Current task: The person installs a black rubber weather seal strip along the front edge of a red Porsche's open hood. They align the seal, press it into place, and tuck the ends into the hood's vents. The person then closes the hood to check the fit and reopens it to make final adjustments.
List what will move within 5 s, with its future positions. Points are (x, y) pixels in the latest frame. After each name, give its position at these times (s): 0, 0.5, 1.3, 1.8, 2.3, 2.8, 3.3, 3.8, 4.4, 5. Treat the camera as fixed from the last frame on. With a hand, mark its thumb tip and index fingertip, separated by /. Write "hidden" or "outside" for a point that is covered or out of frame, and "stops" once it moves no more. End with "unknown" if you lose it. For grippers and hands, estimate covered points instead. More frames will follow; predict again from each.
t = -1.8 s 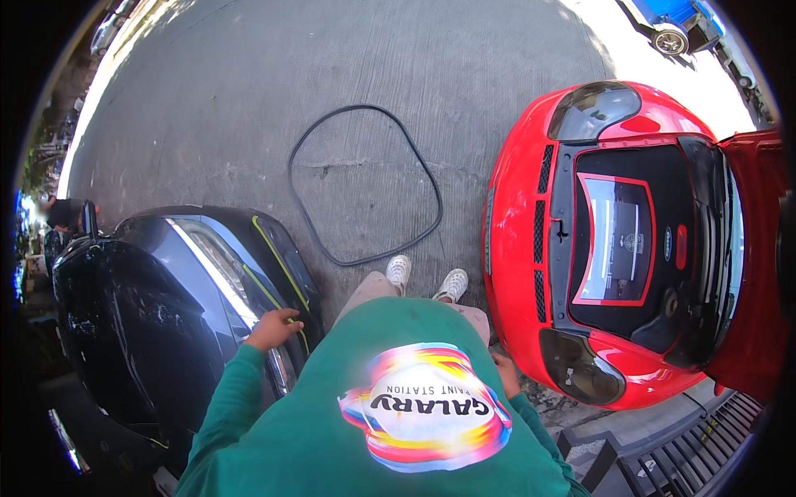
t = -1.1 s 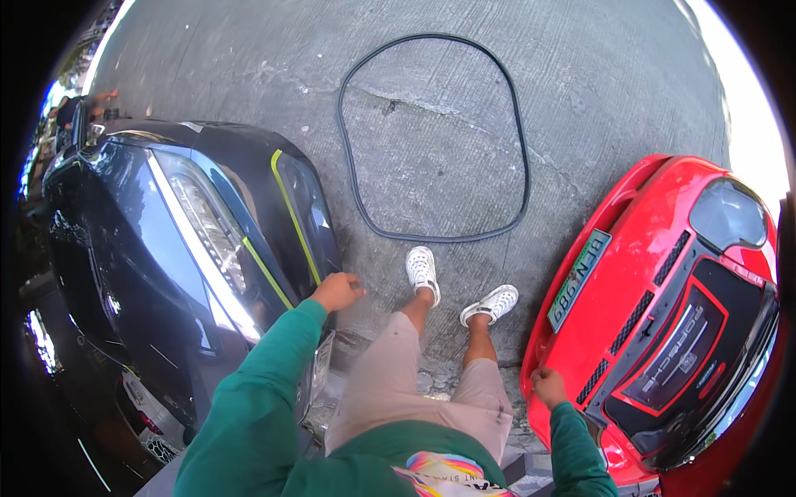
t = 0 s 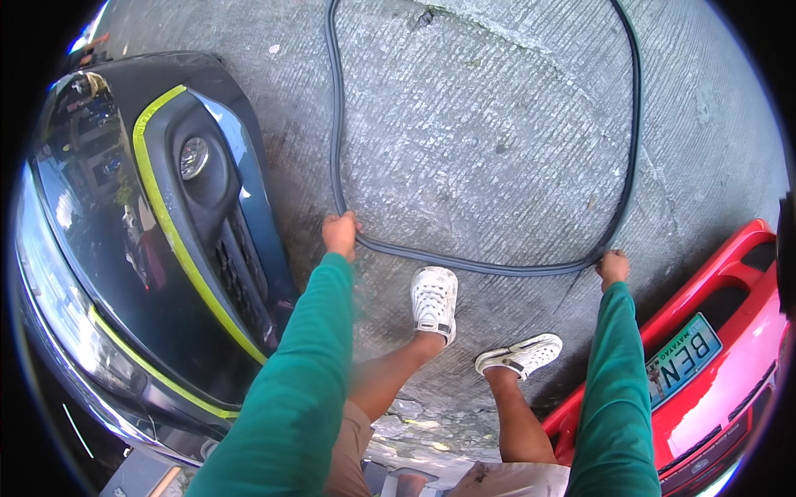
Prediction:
black rubber weather seal loop: (479, 266) (408, 348) hidden hidden hidden hidden hidden (698, 482) (692, 435) (705, 432)
left hand: (350, 216)/(344, 214) (60, 248)/(58, 216) unknown
right hand: (602, 249)/(605, 251) (615, 286)/(608, 289) outside unknown

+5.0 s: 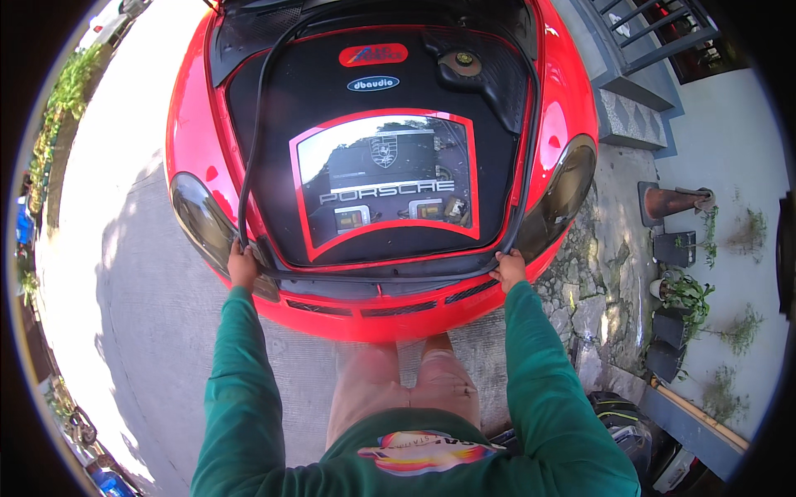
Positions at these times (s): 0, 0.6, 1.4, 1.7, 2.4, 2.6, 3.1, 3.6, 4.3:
black rubber weather seal loop: (379, 277) (390, 280) (396, 273) (399, 271) (397, 241) (394, 256) (399, 260) (396, 271) (412, 274)
left hand: (246, 247)/(237, 237) (266, 263)/(259, 255) (283, 250)/(275, 250) (287, 248)/(278, 249) (279, 246)/(269, 245) (274, 251)/(263, 249) (278, 252)/(269, 249) (283, 250)/(265, 233) (383, 284)/(384, 270)
right hand: (498, 252)/(500, 247) (507, 244)/(511, 237) (526, 219)/(536, 215) (530, 211)/(540, 209) (532, 214)/(542, 213) (531, 221)/(542, 219) (538, 228)/(550, 226) (521, 235)/(532, 232) (520, 240)/(528, 234)

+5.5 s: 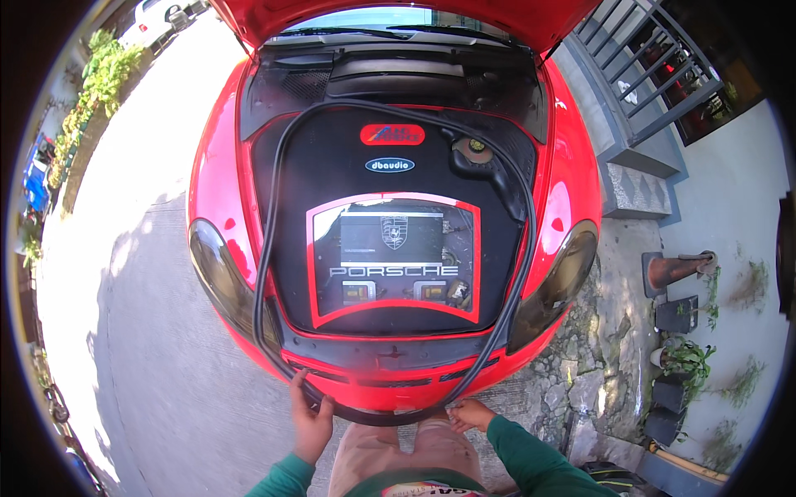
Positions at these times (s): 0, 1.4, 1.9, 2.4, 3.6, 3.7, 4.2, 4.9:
black rubber weather seal loop: (388, 419) hidden outside hidden (418, 373) (411, 374) (416, 382) (377, 356)
right hand: (448, 411)/(450, 410) (378, 347)/(405, 195) (437, 133)/(455, 161) (666, 280)/(663, 293) (549, 240)/(556, 237) (544, 242)/(547, 241) (549, 248)/(551, 249) (519, 328)/(520, 332)

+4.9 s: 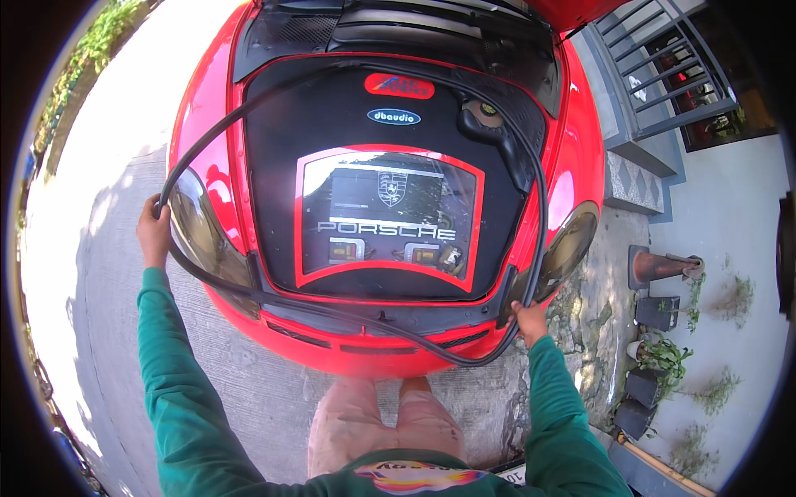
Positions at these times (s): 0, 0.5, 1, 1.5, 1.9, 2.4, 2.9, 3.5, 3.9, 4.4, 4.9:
black rubber weather seal loop: (367, 323) (319, 356) (323, 372) (368, 385) (384, 389) (358, 388) (348, 386) (294, 354) (315, 353) (340, 351) (392, 357)
left hand: (162, 205)/(157, 195) (157, 175)/(153, 164) (183, 209)/(173, 190) (236, 311)/(213, 306) (272, 341)/(264, 339) (237, 360)/(234, 352) (186, 347)/(178, 339) (90, 193)/(94, 186) unknown
right hand: (513, 303)/(513, 307) (460, 361)/(459, 367) (490, 298)/(496, 294) (502, 244)/(505, 238) (513, 238)/(521, 227) (498, 213)/(514, 191) (487, 213)/(496, 215) (460, 352)/(459, 353) (427, 310)/(437, 298) (428, 211)/(450, 206) (452, 288)/(456, 291)

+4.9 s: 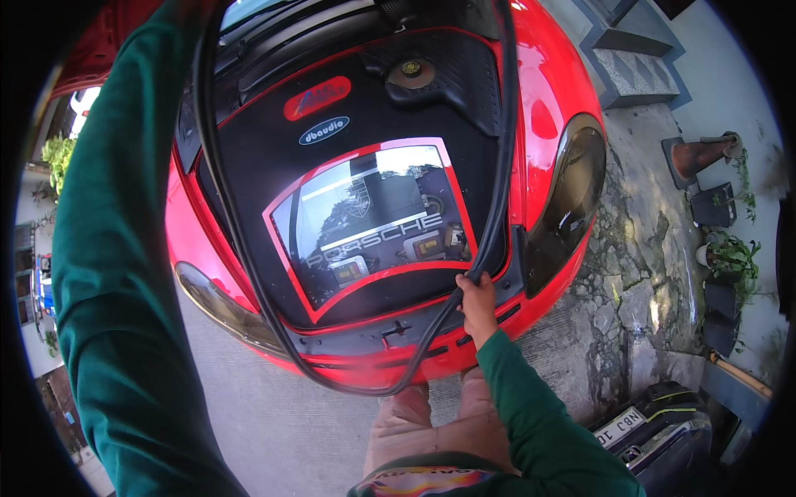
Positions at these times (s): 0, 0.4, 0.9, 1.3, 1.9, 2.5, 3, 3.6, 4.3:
black rubber weather seal loop: (361, 390) (379, 381) (396, 382) (364, 353) (359, 282) (401, 292) (378, 311) (395, 303) (411, 308)
left hand: outside (311, 229)/(289, 193) (274, 280)/(268, 280) (167, 204)/(170, 216) (183, 170)/(164, 163) (288, 294)/(274, 282) (309, 342)/(294, 317) (353, 323)/(353, 303) (372, 326)/(367, 312)
right hand: (459, 275)/(465, 276) (479, 305)/(483, 303) (529, 273)/(535, 273) (527, 174)/(531, 160) (553, 170)/(552, 169) (530, 125)/(535, 126) (465, 267)/(451, 246) (466, 282)/(458, 278) (467, 299)/(461, 283)

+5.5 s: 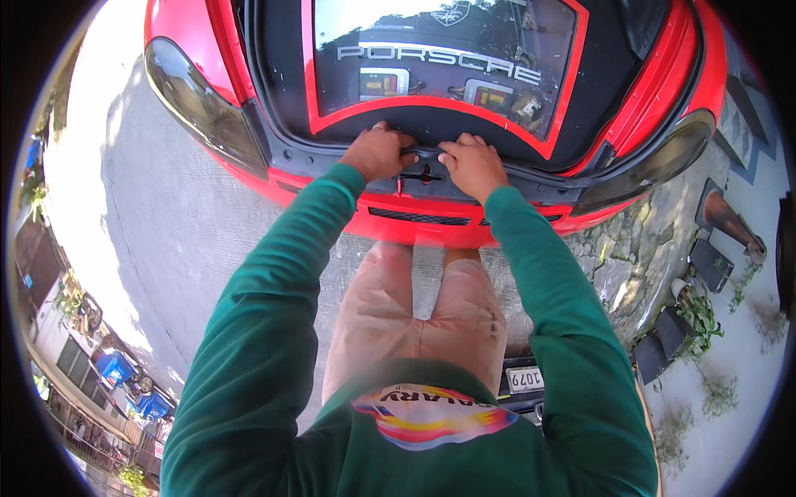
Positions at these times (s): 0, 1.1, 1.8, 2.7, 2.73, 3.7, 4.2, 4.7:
black rubber weather seal loop: (427, 152) (488, 162) (535, 175) (489, 161) (486, 163) (591, 144) (586, 140) (587, 132)
left hand: (419, 159)/(411, 145) (489, 173)/(474, 155) (520, 177)/(521, 159) (535, 183)/(521, 174) (536, 181)/(522, 173) (590, 140)/(611, 135) (578, 130)/(593, 125) (579, 128)/(596, 125)
right hand: (444, 157)/(444, 148) (512, 175)/(511, 157) (570, 167)/(584, 167) (568, 165)/(570, 168) (568, 162)/(569, 166) (561, 159)/(576, 155) (579, 159)/(580, 163) (582, 146)/(583, 151)

